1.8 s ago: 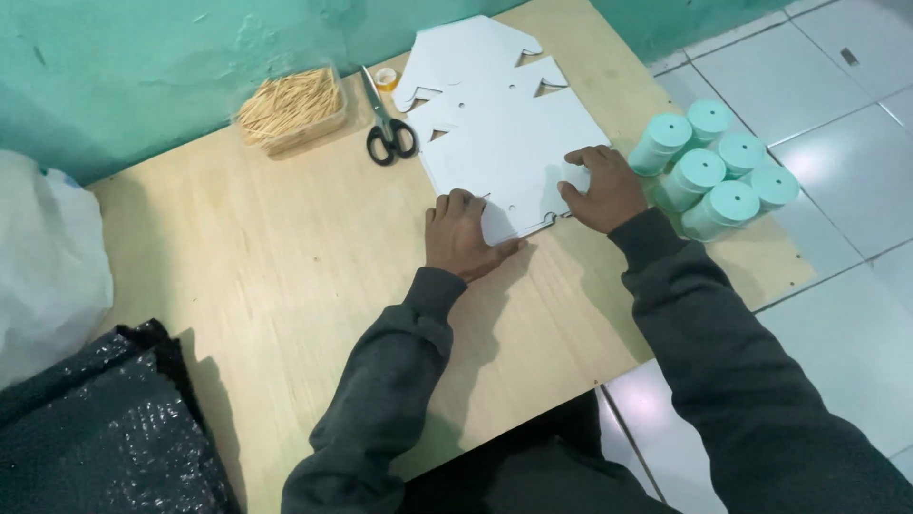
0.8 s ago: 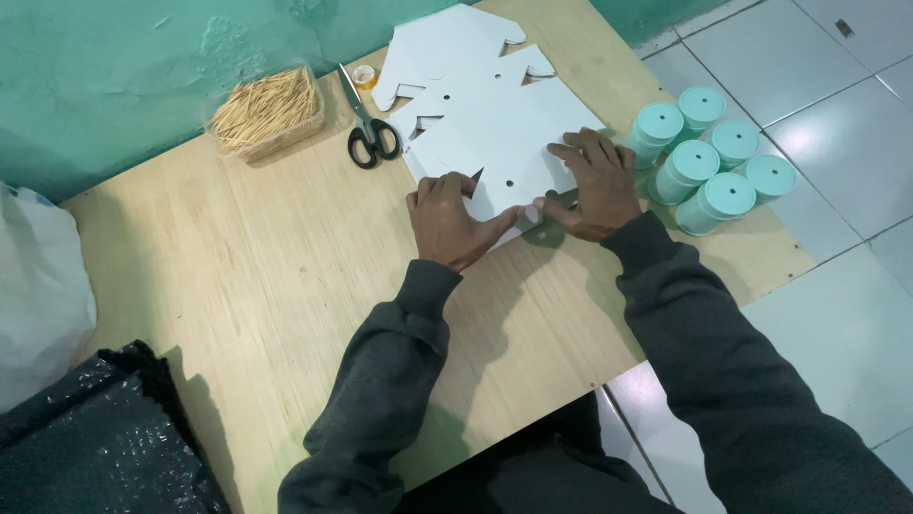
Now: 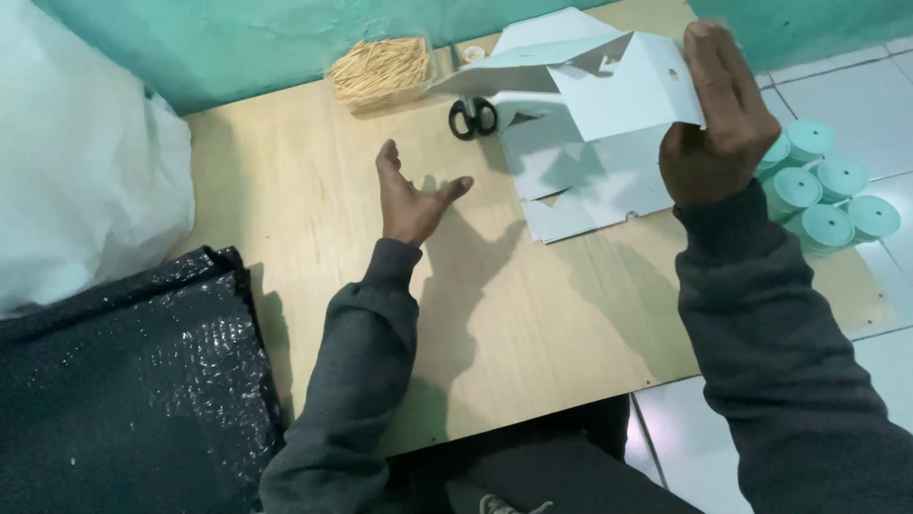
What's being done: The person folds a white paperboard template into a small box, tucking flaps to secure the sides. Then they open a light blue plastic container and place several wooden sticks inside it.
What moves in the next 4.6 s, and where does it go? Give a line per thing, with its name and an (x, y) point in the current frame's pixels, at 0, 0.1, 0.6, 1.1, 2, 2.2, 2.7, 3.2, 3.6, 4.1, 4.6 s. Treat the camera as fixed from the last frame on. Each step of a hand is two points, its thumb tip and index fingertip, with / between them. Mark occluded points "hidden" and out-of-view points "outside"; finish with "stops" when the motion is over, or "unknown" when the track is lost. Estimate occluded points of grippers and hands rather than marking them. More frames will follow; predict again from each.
white paperboard box template: (585, 74) (549, 100) (374, 230) (395, 302) (378, 295) (377, 296) (370, 306) (369, 308) (368, 310) (364, 312) (360, 318)
left hand: (467, 177)/(392, 142) (423, 170)/(336, 149) (175, 309)/(133, 296) (279, 307)/(212, 274) (440, 301)/(439, 293) (448, 323)/(444, 314) (443, 324)/(433, 311) (441, 318)/(435, 321) (437, 325)/(437, 326) (440, 321)/(441, 332) (445, 323)/(449, 333)
right hand: (656, 76)/(702, 38) (650, 121)/(682, 39) (545, 154)/(551, 144) (512, 263)/(539, 221) (555, 282)/(546, 237) (486, 227)/(468, 183) (451, 282)/(445, 279) (561, 327)/(527, 312) (504, 305)/(498, 304) (481, 311)/(472, 320) (458, 338)/(462, 328)

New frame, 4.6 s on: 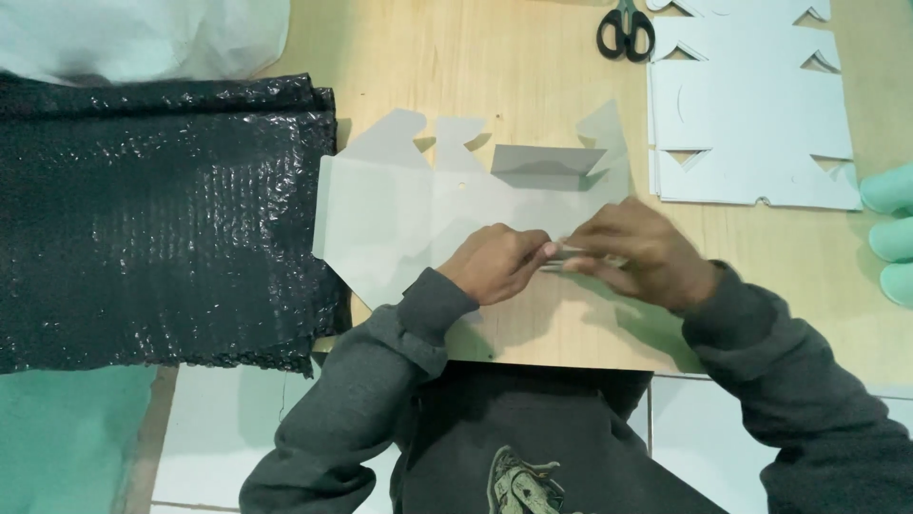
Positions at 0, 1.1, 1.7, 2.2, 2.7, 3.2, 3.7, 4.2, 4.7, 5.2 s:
white paperboard box template: (482, 207) (486, 214) (485, 213) (488, 214) (486, 211) (494, 211) (495, 214) (493, 218) (487, 241) (487, 236)
left hand: (549, 245)/(541, 258) (512, 174)/(522, 179) (531, 173)/(533, 175) (549, 174)/(542, 146) (479, 345)/(418, 281) (484, 288)/(479, 256) (543, 270)/(545, 278) (566, 272)/(575, 270) (563, 298)/(571, 289) (516, 291)/(512, 291)
right hand: (562, 264)/(568, 256) (605, 162)/(593, 159) (578, 186)/(569, 182) (570, 189)/(575, 176) (571, 274)/(559, 267) (580, 270)/(570, 270) (579, 266)/(562, 265) (548, 282)/(548, 265) (552, 281)/(547, 275) (541, 277)/(545, 274)

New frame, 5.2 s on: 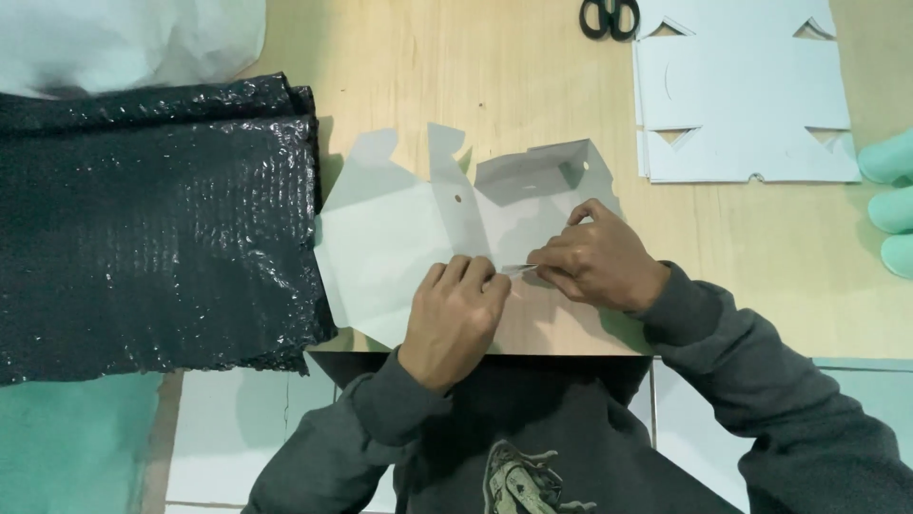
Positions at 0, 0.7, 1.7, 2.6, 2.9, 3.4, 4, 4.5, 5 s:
white paperboard box template: (474, 231) (480, 223) (489, 191) (505, 173) (504, 168) (505, 168) (506, 169) (505, 169) (502, 178)
left hand: (504, 286)/(500, 286) (521, 261)/(521, 264) (547, 243)/(542, 249) (541, 223)/(537, 231) (530, 220)/(532, 220) (538, 230)/(542, 234) (534, 233)/(545, 239) (545, 231)/(555, 217) (530, 234)/(536, 228)
right hand: (532, 269)/(536, 266) (580, 257)/(563, 251) (575, 253)/(558, 245) (577, 228)/(558, 216) (577, 229)/(564, 213) (578, 228)/(568, 220) (576, 232)/(568, 222) (575, 232)/(556, 212) (569, 233)/(542, 209)

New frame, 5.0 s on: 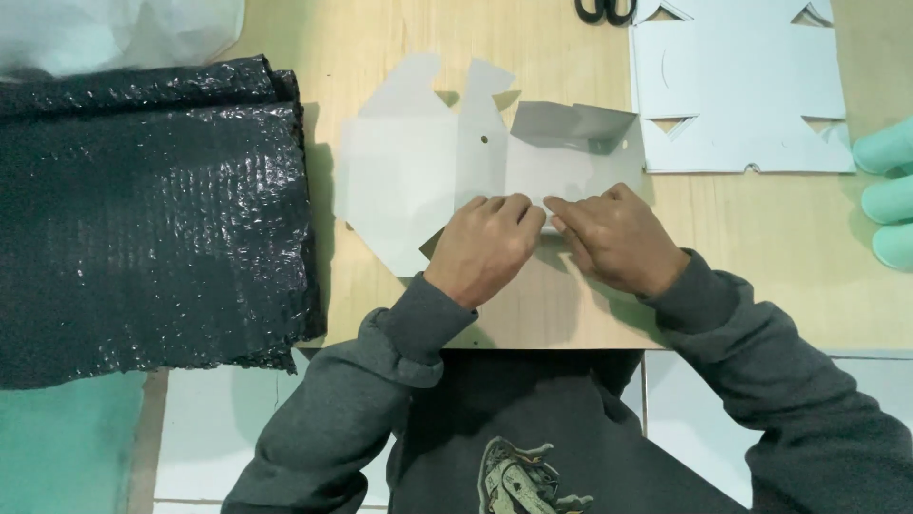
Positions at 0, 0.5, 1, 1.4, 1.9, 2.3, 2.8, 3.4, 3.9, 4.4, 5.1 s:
white paperboard box template: (496, 168) (494, 177) (540, 184) (535, 186) (548, 168) (560, 190) (558, 182) (560, 168) (527, 176) (512, 194) (516, 176)
left hand: (525, 226)/(532, 220) (544, 262)/(524, 175) (517, 152)/(484, 85) (481, 122)/(461, 145) (462, 124)/(450, 163) (515, 224)/(515, 228) (483, 238)/(487, 242) (496, 238)/(494, 246) (428, 198)/(405, 167) (446, 302)/(476, 273) (500, 272)/(488, 278)
right hand: (565, 225)/(538, 200) (574, 220)/(573, 227) (620, 181)/(614, 118) (606, 231)/(615, 135) (636, 157)/(630, 79) (602, 300)/(567, 247) (587, 237)/(584, 233) (523, 252)/(523, 253) (571, 239)/(568, 247) (517, 323)/(511, 288) (571, 269)/(555, 267)

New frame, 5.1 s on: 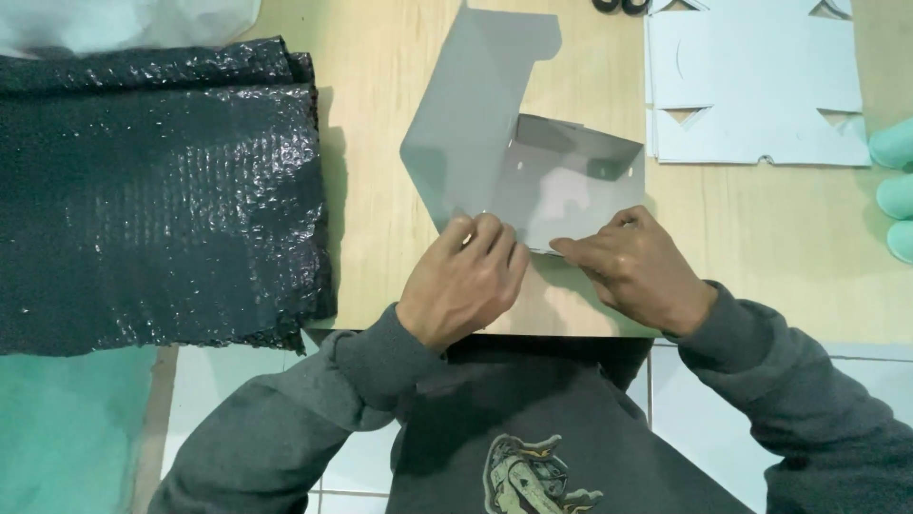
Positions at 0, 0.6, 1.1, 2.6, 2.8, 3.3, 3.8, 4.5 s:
white paperboard box template: (525, 160) (538, 155) (552, 149) (572, 153) (572, 152) (575, 153) (582, 152) (583, 153)
left hand: (507, 255)/(495, 261) (510, 232)/(508, 239) (519, 229)/(524, 235) (549, 206)/(510, 164) (550, 198)/(507, 167) (555, 193)/(511, 164) (552, 194)/(522, 163) (618, 255)/(525, 181)
right hand: (578, 256)/(562, 254) (563, 249)/(559, 243) (576, 240)/(567, 239) (566, 231)/(557, 219) (564, 234)/(557, 224) (567, 238)/(581, 248) (546, 225)/(557, 226) (569, 211)/(559, 200)

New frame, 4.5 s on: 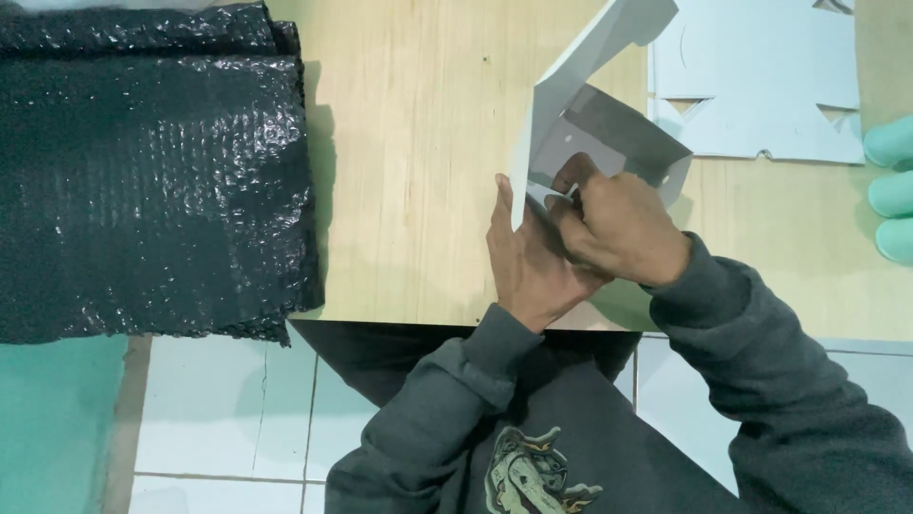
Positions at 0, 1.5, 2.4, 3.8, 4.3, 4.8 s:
white paperboard box template: (589, 143) (613, 147) (620, 144) (652, 145) (654, 140) (657, 138)
left hand: (623, 250)/(528, 170) (617, 306)/(594, 266) (603, 271)/(584, 238) (600, 263)/(601, 238) (604, 262)/(606, 227) (609, 262)/(607, 227)
right hand: (570, 203)/(560, 191) (578, 208)/(585, 210) (577, 191)/(581, 185) (611, 194)/(622, 195) (612, 174)/(623, 194) (612, 161)/(623, 185)

